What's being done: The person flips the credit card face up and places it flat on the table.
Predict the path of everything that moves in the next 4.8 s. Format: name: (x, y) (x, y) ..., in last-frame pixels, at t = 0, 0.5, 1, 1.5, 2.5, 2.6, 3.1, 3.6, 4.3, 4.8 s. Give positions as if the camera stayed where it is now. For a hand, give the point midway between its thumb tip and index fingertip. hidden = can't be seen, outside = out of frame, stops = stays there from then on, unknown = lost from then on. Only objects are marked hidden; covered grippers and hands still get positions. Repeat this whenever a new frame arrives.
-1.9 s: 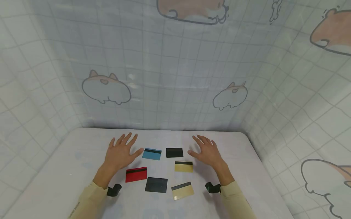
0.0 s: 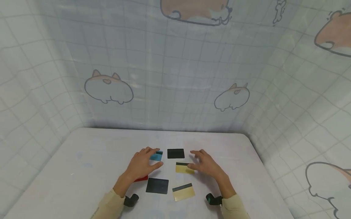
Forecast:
left hand: (155, 158) (164, 163) (169, 168) (174, 169) (175, 170) (175, 171) (174, 172) (172, 172) (172, 168) (172, 168)
right hand: (184, 161) (183, 165) (183, 168) (184, 168) (184, 171) (184, 170) (185, 171) (185, 172) (183, 167) (184, 168)

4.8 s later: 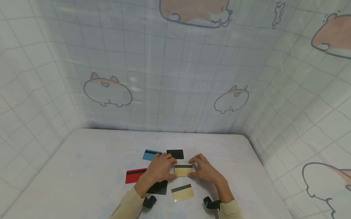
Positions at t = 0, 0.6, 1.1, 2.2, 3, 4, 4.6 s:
gold credit card: (183, 170) (184, 167) (184, 166) (185, 171) (186, 172) (188, 172) (188, 176)
right hand: (183, 172) (182, 169) (182, 168) (181, 174) (181, 174) (181, 174) (180, 179)

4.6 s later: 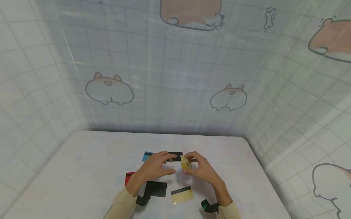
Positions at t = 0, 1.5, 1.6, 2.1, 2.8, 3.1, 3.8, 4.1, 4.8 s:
gold credit card: (186, 163) (184, 170) (183, 170) (181, 170) (179, 170) stops
left hand: (171, 165) (173, 173) (172, 173) (170, 173) (166, 174) (166, 175) (166, 175) stops
right hand: (179, 165) (176, 174) stops

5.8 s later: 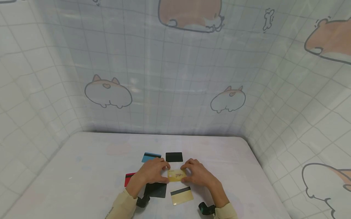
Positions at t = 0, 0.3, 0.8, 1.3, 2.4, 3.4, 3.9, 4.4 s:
left hand: (164, 178) (165, 177) (163, 166) (160, 162) (161, 157) (162, 157) stops
right hand: (176, 177) (176, 178) (177, 171) (179, 164) (177, 159) stops

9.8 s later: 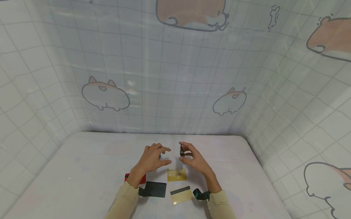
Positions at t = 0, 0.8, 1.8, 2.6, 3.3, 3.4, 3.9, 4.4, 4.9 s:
black credit card: (182, 151) (180, 155) (178, 158) (177, 160) (176, 160) (176, 159) (175, 158) (176, 162) (176, 164)
left hand: (165, 158) (167, 158) (167, 160) (166, 160) (164, 160) (164, 159) (163, 160) (163, 164) (162, 166)
right hand: (175, 151) (172, 156) (169, 160) (172, 161) (172, 162) (172, 161) (174, 161) (174, 164) (174, 166)

